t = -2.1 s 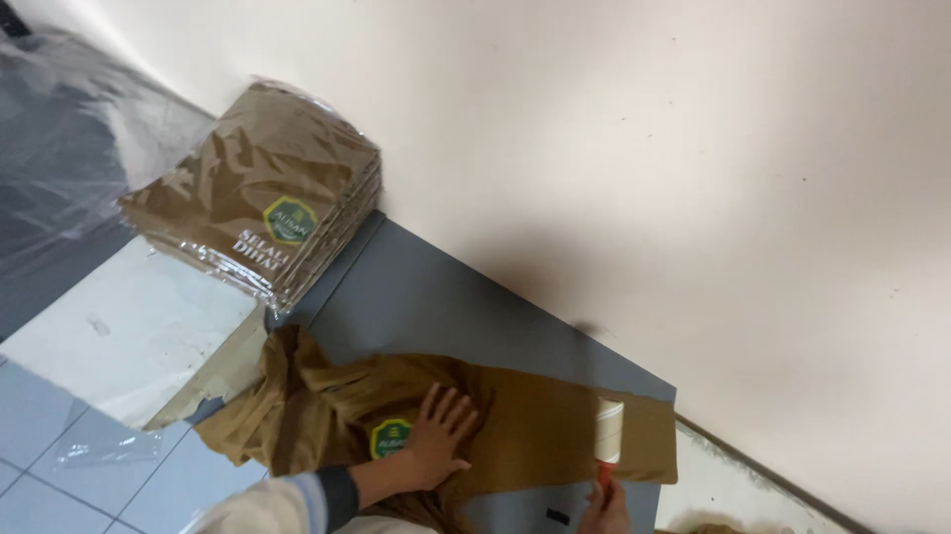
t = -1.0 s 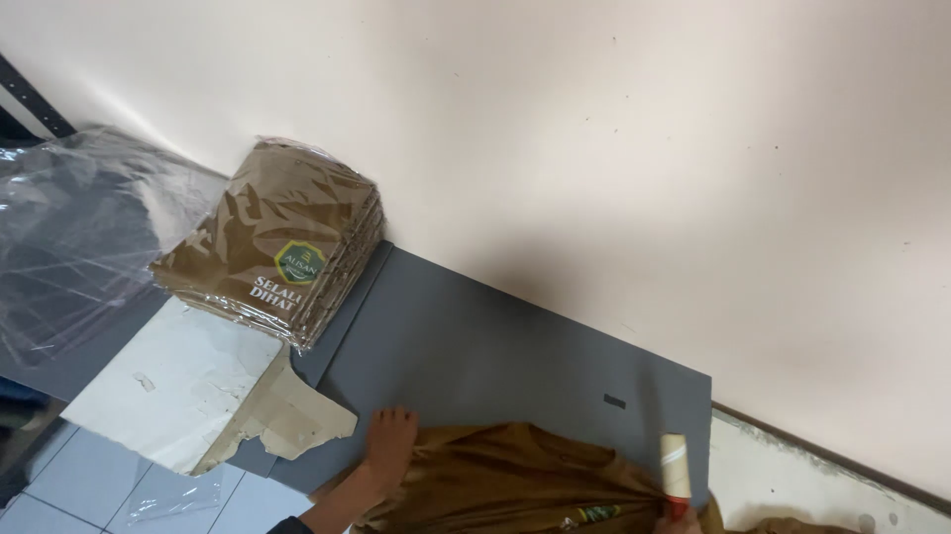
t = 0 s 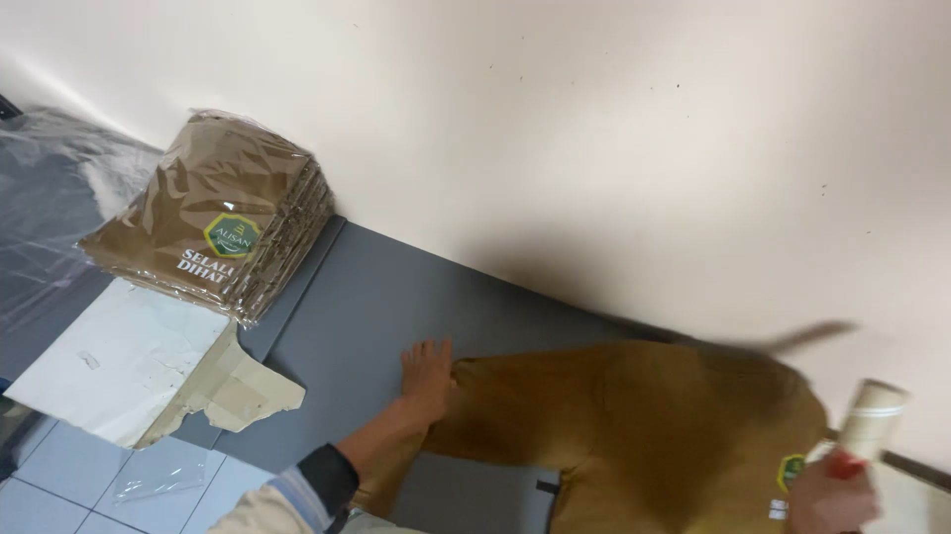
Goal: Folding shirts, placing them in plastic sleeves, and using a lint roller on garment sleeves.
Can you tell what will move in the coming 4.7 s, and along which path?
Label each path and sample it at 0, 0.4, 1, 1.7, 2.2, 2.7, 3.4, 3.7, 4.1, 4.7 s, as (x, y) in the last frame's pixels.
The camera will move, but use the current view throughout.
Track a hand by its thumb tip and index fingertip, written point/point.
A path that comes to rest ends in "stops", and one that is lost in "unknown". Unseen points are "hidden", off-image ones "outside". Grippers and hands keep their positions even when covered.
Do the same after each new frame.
brown long-sleeved shirt: (654, 433) (660, 451) (637, 479) (609, 467) (590, 485) (613, 483) stops
lint roller with red handle: (865, 433) (590, 457) (556, 470) (447, 481) (499, 471) (395, 476) (405, 467) (450, 427) (486, 415) (347, 429)
left hand: (448, 379)/(442, 346) (411, 498)/(410, 461) (396, 449)/(382, 452) (366, 405)/(356, 371) (327, 390)/(339, 365) (323, 457)/(324, 390) (304, 466)/(300, 373) (295, 474)/(296, 372) (296, 486)/(304, 386) (298, 461)/(298, 377)
right hand: (748, 484)/(760, 486) (592, 485)/(605, 474) (556, 507)/(571, 492) (448, 513)/(465, 489) (482, 494)/(497, 497) (413, 522)/(427, 497) (419, 512)/(426, 495) (431, 471)/(440, 470) (492, 453)/(500, 445) (373, 464)/(381, 448)

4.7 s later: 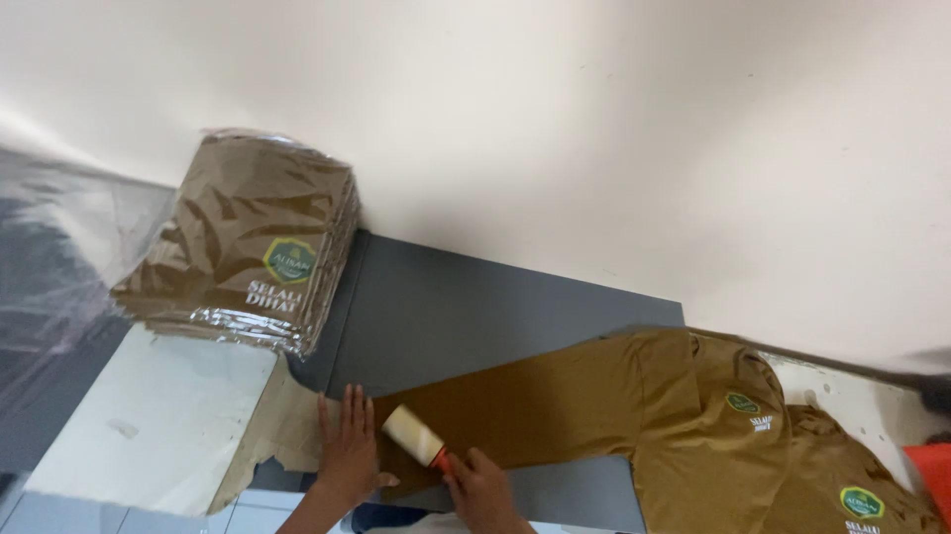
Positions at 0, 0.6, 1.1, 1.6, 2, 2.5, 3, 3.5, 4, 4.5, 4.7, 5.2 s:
lint roller with red handle: (422, 442) (673, 384) (618, 385) (534, 466) (645, 448) (614, 455) (514, 444) (551, 419) (617, 398) (606, 373) (555, 400) (506, 401)
left hand: (394, 485)/(367, 401) (377, 495)/(356, 416) (409, 493)/(377, 408) (416, 504)/(385, 416) (407, 477)/(380, 410) (399, 498)/(378, 396) (391, 495)/(367, 396) (392, 503)/(387, 400) (385, 511)/(381, 404) (367, 489)/(367, 404) (405, 497)/(376, 405) (413, 484)/(387, 411)
right hand: (459, 469)/(462, 451) (661, 415)/(669, 414) (632, 425)/(635, 417) (570, 493)/(571, 480) (638, 490)/(642, 486) (597, 494)/(604, 493) (501, 495)/(506, 488) (538, 461)/(545, 463) (599, 429)/(608, 431) (608, 414)/(611, 412) (570, 438)/(572, 426) (516, 441)/(519, 431)

